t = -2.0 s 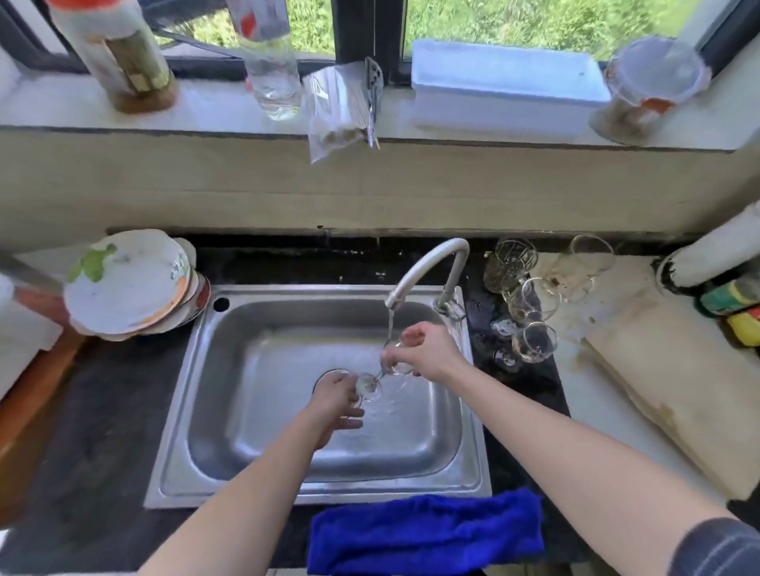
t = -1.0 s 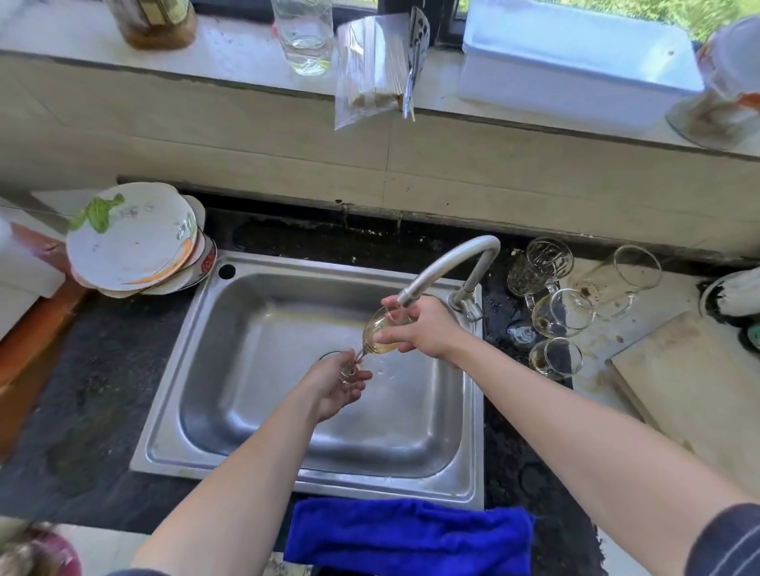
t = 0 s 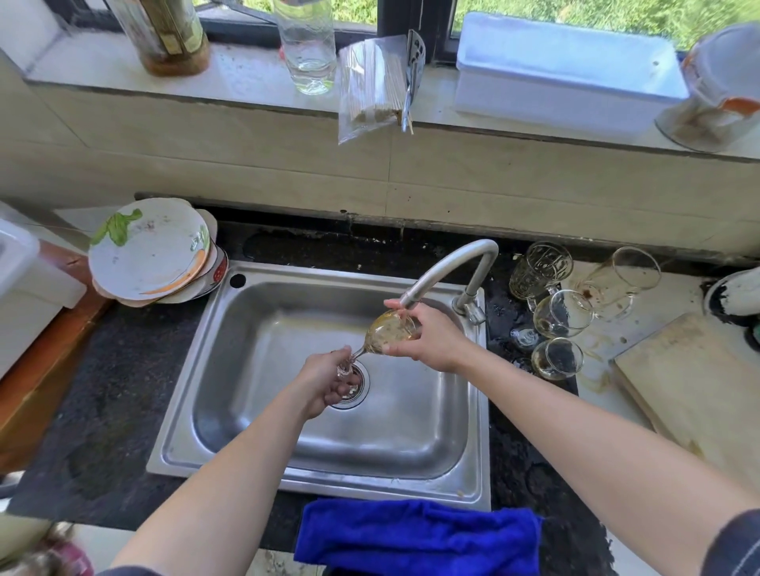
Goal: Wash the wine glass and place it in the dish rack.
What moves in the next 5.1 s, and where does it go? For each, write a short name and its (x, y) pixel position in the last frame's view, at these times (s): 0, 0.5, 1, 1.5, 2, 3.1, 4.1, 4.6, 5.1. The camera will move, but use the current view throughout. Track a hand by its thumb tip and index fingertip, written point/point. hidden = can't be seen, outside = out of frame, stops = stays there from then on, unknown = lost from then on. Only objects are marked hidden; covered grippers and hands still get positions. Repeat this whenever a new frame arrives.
clear stemmed wine glass: (381, 337) (379, 327) (388, 323) (395, 315) (387, 320) (376, 334) (384, 343) (384, 325) (399, 311)
left hand: (349, 349)/(351, 361) (346, 309)/(337, 307) (362, 327)/(366, 329) (377, 309)/(385, 302) (368, 308)/(378, 305) (361, 336)/(356, 337) (367, 336)/(374, 334) (356, 320)/(346, 319) (372, 331)/(376, 329)
right hand: (378, 348)/(385, 309) (410, 314)/(408, 314) (410, 330)/(412, 331) (405, 340)/(390, 317) (405, 349)/(388, 322) (413, 360)/(395, 347) (386, 358)/(379, 350) (398, 319)/(395, 330) (406, 300)/(413, 293)

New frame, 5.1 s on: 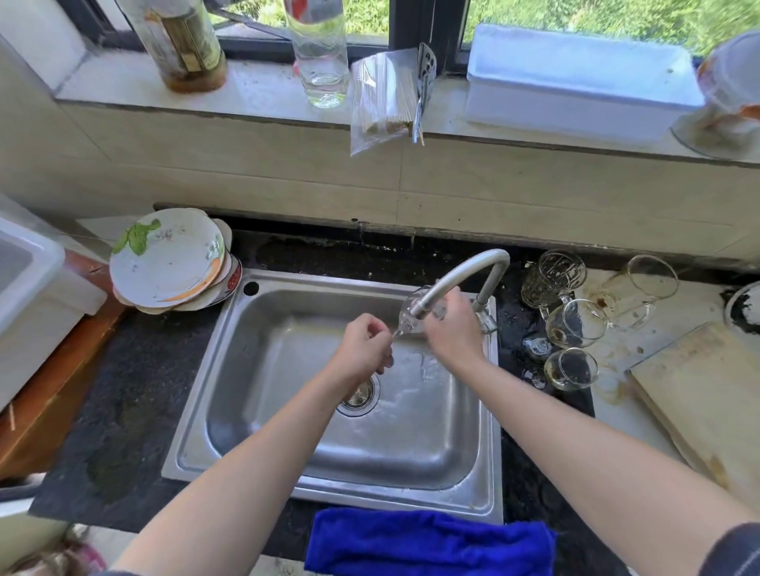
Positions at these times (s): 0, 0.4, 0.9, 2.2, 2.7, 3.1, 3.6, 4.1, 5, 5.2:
clear stemmed wine glass: (410, 319) (412, 332) (401, 326) (404, 333) (391, 340) (390, 345) (392, 337) stops
left hand: (383, 339)/(387, 338) (385, 347)/(384, 344) (378, 342)/(380, 355) (378, 338)/(367, 335) (359, 350)/(359, 345) (347, 335)/(352, 335) (344, 334)/(346, 332) (369, 341)/(362, 349) (382, 355)/(378, 365) (365, 346)/(364, 344)
right hand: (417, 308)/(424, 302) (431, 301)/(432, 312) (402, 298)/(409, 298) (413, 306)/(414, 318) (385, 316)/(394, 313) (389, 318)/(396, 332) (400, 299)/(398, 325) (414, 299)/(400, 320) (397, 292)/(403, 299) (397, 322)/(402, 318)

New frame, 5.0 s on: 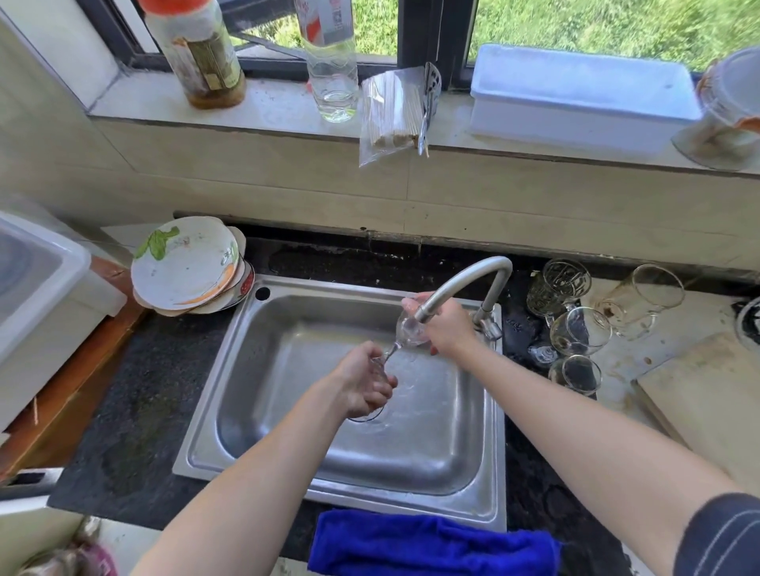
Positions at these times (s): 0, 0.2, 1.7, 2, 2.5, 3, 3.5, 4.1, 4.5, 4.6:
clear stemmed wine glass: (406, 336) (401, 337) (467, 349) (469, 359) (437, 349) (424, 341) (415, 329) (482, 385) outside outside
left hand: (387, 359)/(383, 369) (370, 350)/(370, 348) (425, 318)/(440, 317) (433, 326)/(443, 318) (436, 330)/(441, 325) (402, 316)/(402, 310) (320, 353)/(325, 348) (398, 359)/(405, 363) (634, 508)/(635, 501) outside
right hand: (402, 298)/(408, 304) (402, 326)/(407, 323) (465, 350)/(481, 327) (483, 355)/(469, 365) (459, 359)/(454, 356) (414, 371)/(425, 356) (401, 323)/(400, 320) (482, 368)/(488, 388) outside outside

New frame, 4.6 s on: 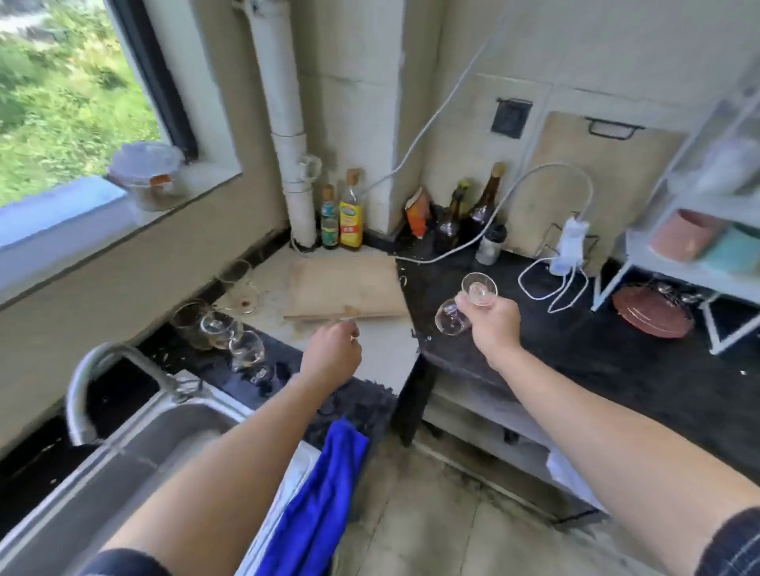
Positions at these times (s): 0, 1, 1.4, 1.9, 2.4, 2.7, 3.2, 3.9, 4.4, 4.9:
clear stemmed wine glass: (461, 309) outside outside outside outside outside outside hidden hidden hidden
left hand: (350, 337)/(354, 330) outside outside outside outside outside outside (571, 357)/(557, 356) (364, 388)/(356, 388) (238, 436)/(234, 432)
right hand: (456, 297)/(459, 302) outside outside outside outside outside outside (595, 339)/(582, 333) (401, 330)/(392, 328) (261, 356)/(264, 324)

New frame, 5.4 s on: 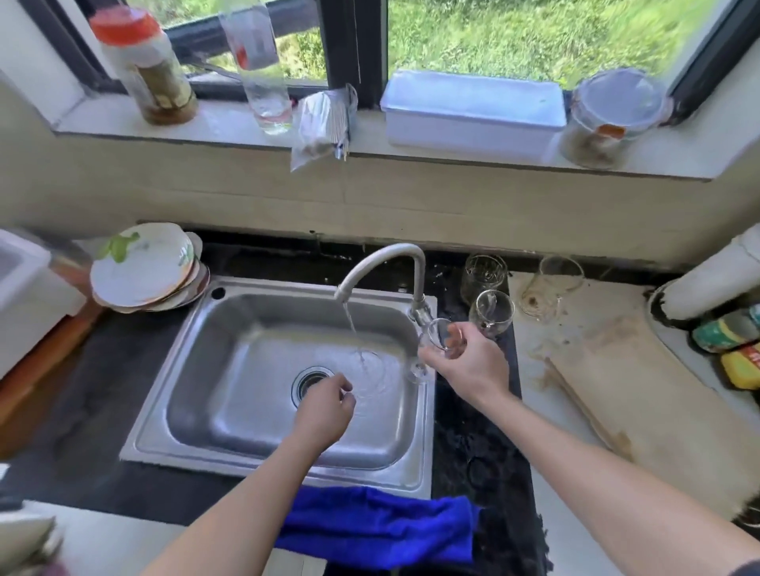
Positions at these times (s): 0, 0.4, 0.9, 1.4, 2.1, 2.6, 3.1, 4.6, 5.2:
clear stemmed wine glass: (435, 346) (339, 354) (338, 344) (342, 339) (336, 333) (338, 335) (325, 322) (345, 323) (342, 333)
left hand: (349, 393)/(351, 392) (305, 376)/(313, 384) (312, 365)/(313, 367) (315, 354)/(317, 362) (312, 353)/(314, 361) (313, 355)/(313, 368) (300, 304)/(288, 306) (325, 318)/(333, 311) (327, 335)/(336, 323)
right hand: (419, 348)/(446, 336) (325, 336)/(349, 340) (323, 331)/(349, 314) (324, 336)/(333, 306) (325, 334)/(335, 310) (334, 326)/(339, 306) (342, 319)/(344, 329) (337, 336)/(331, 320) (332, 345)/(329, 337)

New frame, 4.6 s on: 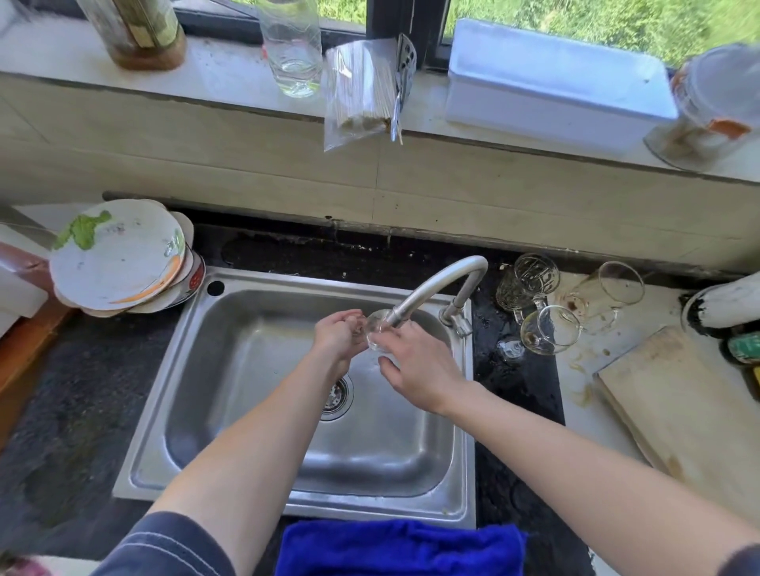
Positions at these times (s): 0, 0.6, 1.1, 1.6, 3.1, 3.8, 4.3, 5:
clear stemmed wine glass: (376, 331) (374, 344) (375, 347) (380, 353) (382, 338) (366, 337) (375, 348) (372, 331)
left hand: (354, 326)/(362, 316) (356, 345)/(366, 331) (363, 362)/(375, 353) (361, 367)/(375, 357) (355, 334)/(355, 331) (330, 341)/(332, 346) (337, 319)/(339, 329) (330, 325)/(332, 331)
right hand: (381, 358)/(370, 336) (377, 370)/(369, 357) (372, 369)/(366, 351) (376, 375)/(363, 361) (395, 320)/(409, 317) (379, 306)/(379, 321) (369, 323)/(370, 343) (377, 318)/(379, 313)

